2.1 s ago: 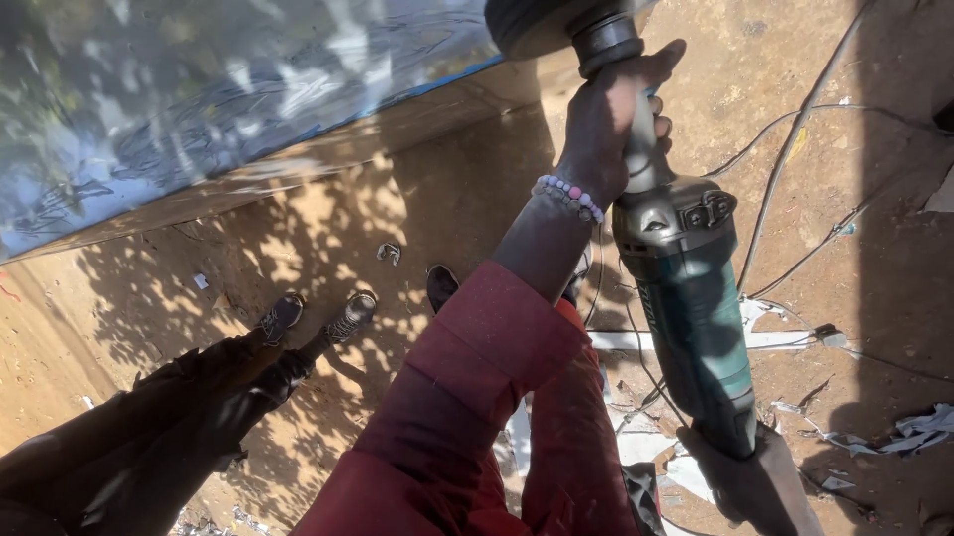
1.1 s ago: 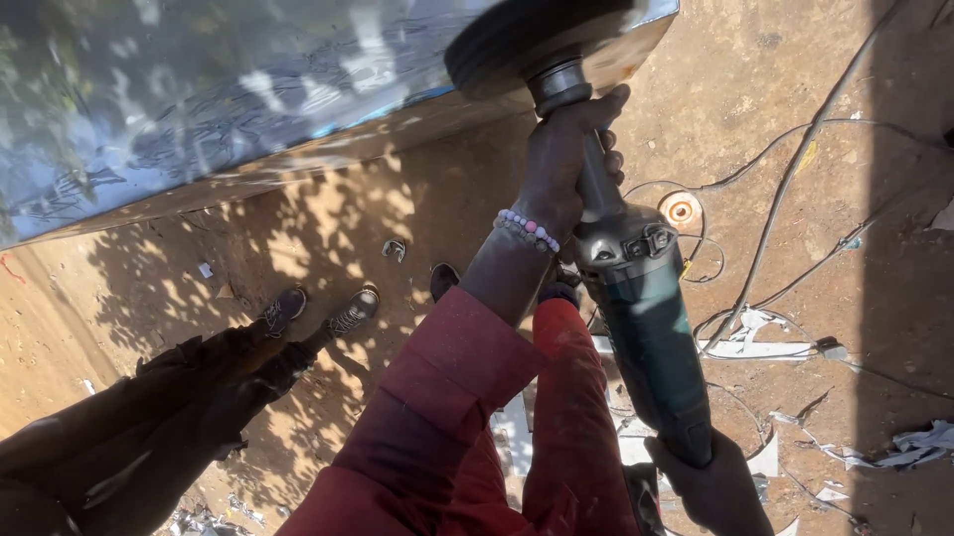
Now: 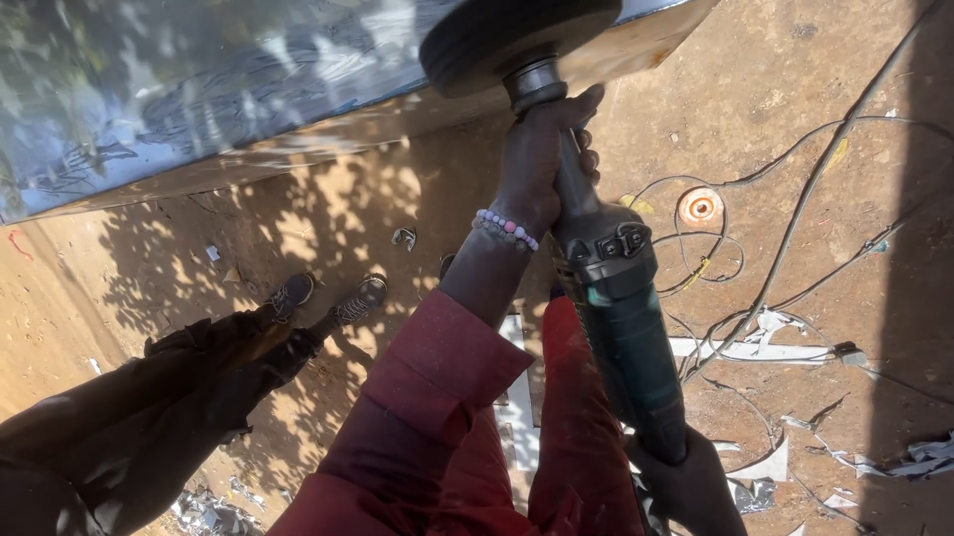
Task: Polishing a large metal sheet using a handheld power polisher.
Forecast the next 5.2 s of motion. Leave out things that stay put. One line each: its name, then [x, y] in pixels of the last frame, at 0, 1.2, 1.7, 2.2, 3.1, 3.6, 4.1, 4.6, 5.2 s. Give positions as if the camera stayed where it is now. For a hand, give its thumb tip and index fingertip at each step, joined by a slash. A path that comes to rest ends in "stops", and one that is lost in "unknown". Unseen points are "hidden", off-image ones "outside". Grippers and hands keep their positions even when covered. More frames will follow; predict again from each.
green handheld power polisher: [611, 256] [642, 253] [619, 264] [660, 262] [577, 263] [518, 260] [481, 260] [426, 271] [426, 265]
left hand: [603, 92]/[587, 109] [665, 81]/[634, 106] [627, 99]/[602, 120] [667, 92]/[643, 113] [556, 113]/[544, 131] [481, 128]/[482, 135] [440, 136]/[437, 150] [381, 155]/[382, 163] [381, 150]/[383, 160]
right hand: [626, 443]/[641, 456] [641, 442]/[655, 462] [630, 451]/[642, 461] [646, 450]/[658, 468] [597, 442]/[611, 447] [553, 436]/[571, 444] [524, 436]/[542, 446] [489, 434]/[504, 438] [477, 430]/[491, 440]

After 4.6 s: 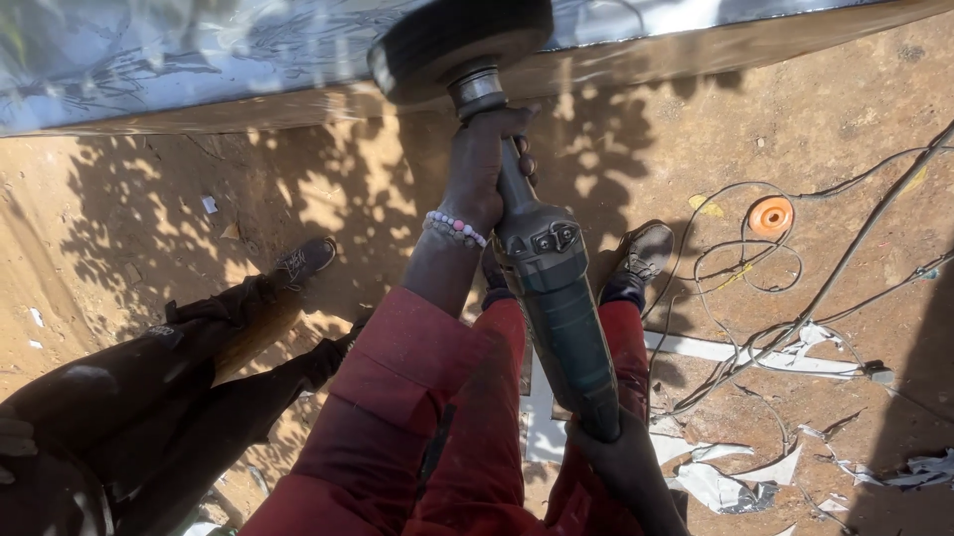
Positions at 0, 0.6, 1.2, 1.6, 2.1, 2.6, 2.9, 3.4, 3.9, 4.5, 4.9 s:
green handheld power polisher: [543, 249] [543, 242] [557, 241] [478, 242] [479, 242] [598, 251] [507, 244] [509, 259] [459, 251] [436, 252] [476, 252]
left hand: [538, 112]/[530, 121] [538, 106]/[529, 118] [557, 103]/[542, 114] [459, 118]/[451, 129] [469, 112]/[458, 127] [590, 99]/[595, 109] [505, 113]/[499, 120] [509, 128]/[504, 136] [457, 132]/[453, 129] [433, 133]/[424, 138] [480, 125]/[468, 128]
right hand: [572, 425]/[588, 431] [560, 421]/[575, 432] [558, 423]/[572, 436] [511, 417]/[528, 424] [506, 415]/[526, 426] [572, 429]/[587, 449] [522, 421]/[536, 436] [513, 426]/[522, 429] [487, 415]/[494, 413] [476, 412]/[484, 408] [492, 411]/[498, 409]

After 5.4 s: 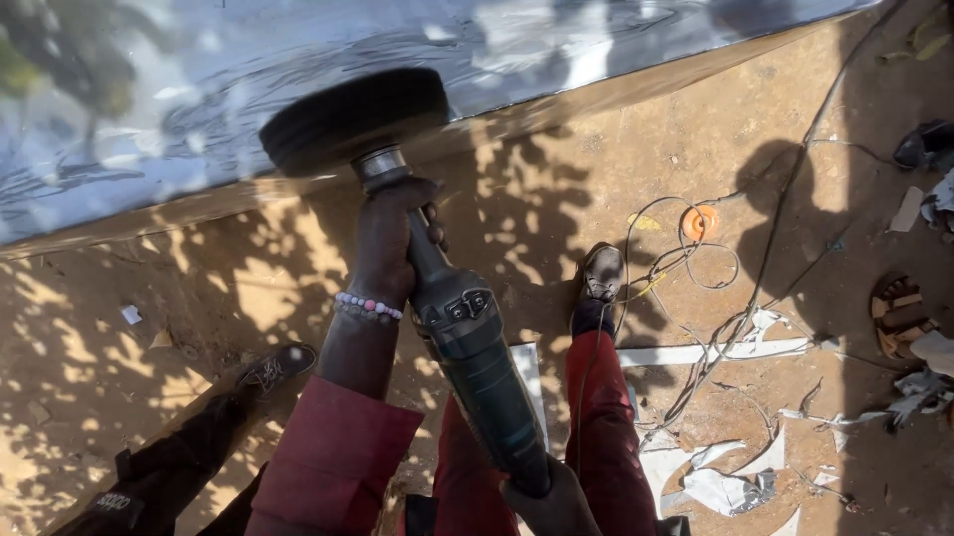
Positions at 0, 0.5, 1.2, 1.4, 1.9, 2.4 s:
green handheld power polisher: [455, 316] [463, 314] [427, 312] [511, 302] [388, 320] [456, 312]
left hand: [437, 189]/[430, 197] [433, 190]/[428, 194] [389, 197]/[393, 190] [476, 172]/[471, 180] [344, 205]/[338, 215] [419, 187]/[409, 195]
right hand: [502, 486]/[510, 484] [513, 485]/[526, 488] [499, 482]/[517, 486] [546, 476]/[556, 474] [473, 483]/[487, 480] [511, 486]/[529, 493]

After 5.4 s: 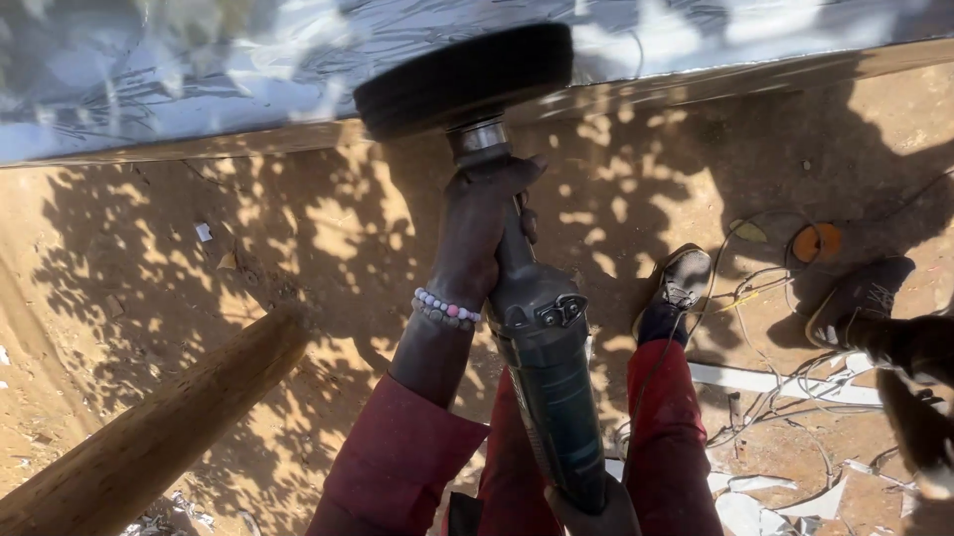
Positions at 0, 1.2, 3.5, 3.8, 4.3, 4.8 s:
green handheld power polisher: [538, 316] [544, 314] [615, 303] [513, 297] [476, 287] [466, 290]
left hand: [537, 170]/[522, 184] [546, 172]/[537, 175] [646, 160]/[632, 159] [504, 170]/[507, 165] [461, 163]/[457, 165] [452, 164]/[443, 171]
right hand: [544, 494]/[555, 490] [552, 483]/[562, 483] [601, 479]/[605, 471] [551, 474]/[557, 465] [508, 465]/[516, 463] [505, 467]/[519, 471]

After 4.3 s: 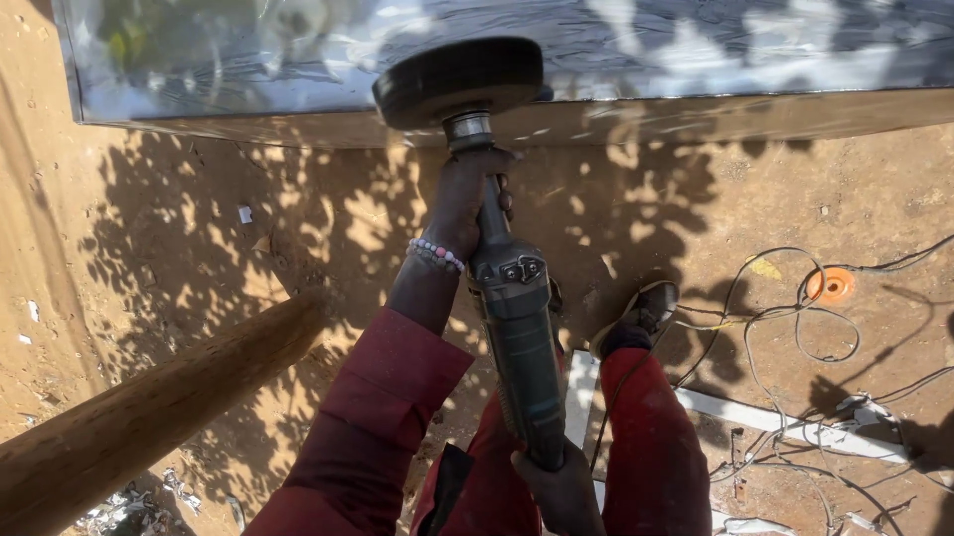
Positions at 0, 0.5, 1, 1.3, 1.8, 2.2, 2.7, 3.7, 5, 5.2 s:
green handheld power polisher: [510, 277] [500, 277] [483, 271] [449, 281] [452, 280] [458, 277] [451, 277] [503, 276] [503, 291] [478, 287]
left hand: [514, 159]/[509, 161] [506, 158]/[497, 164] [482, 155]/[475, 158] [448, 163]/[441, 169] [452, 162]/[450, 165] [464, 159]/[459, 164] [456, 159]/[445, 167] [509, 152]/[500, 159] [500, 164]/[499, 171] [478, 163]/[475, 168]
right hand: [516, 453]/[524, 453] [514, 454]/[526, 460] [489, 444]/[508, 454] [447, 444]/[462, 457] [443, 442]/[454, 462] [447, 439]/[457, 458] [447, 442]/[460, 459] [480, 443]/[488, 471] [486, 456]/[500, 471] [475, 450]/[487, 469]

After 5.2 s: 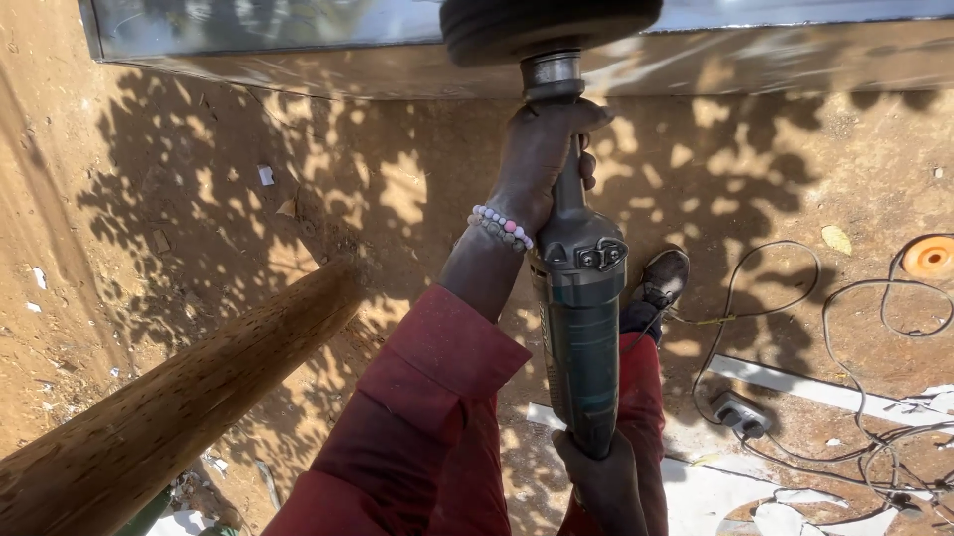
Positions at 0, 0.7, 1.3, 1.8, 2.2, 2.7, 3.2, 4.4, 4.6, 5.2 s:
green handheld power polisher: [580, 264] [613, 265] [637, 272] [639, 274] [529, 257] [604, 266] [520, 257] [502, 251] [457, 243] [537, 249]
left hand: [610, 116]/[599, 123] [650, 120]/[640, 121] [680, 121]/[667, 124] [681, 122]/[669, 124] [556, 113]/[541, 122] [635, 114]/[631, 115] [531, 114]/[522, 119] [512, 113]/[503, 116] [460, 111]/[454, 113] [545, 112]/[548, 111]
right hand: [557, 436]/[575, 456] [570, 438]/[581, 453] [583, 442]/[600, 456] [585, 442]/[603, 455] [534, 429]/[551, 445] [559, 432]/[581, 439] [500, 421]/[517, 445] [490, 418]/[502, 442] [466, 413]/[482, 429] [507, 420]/[521, 446]

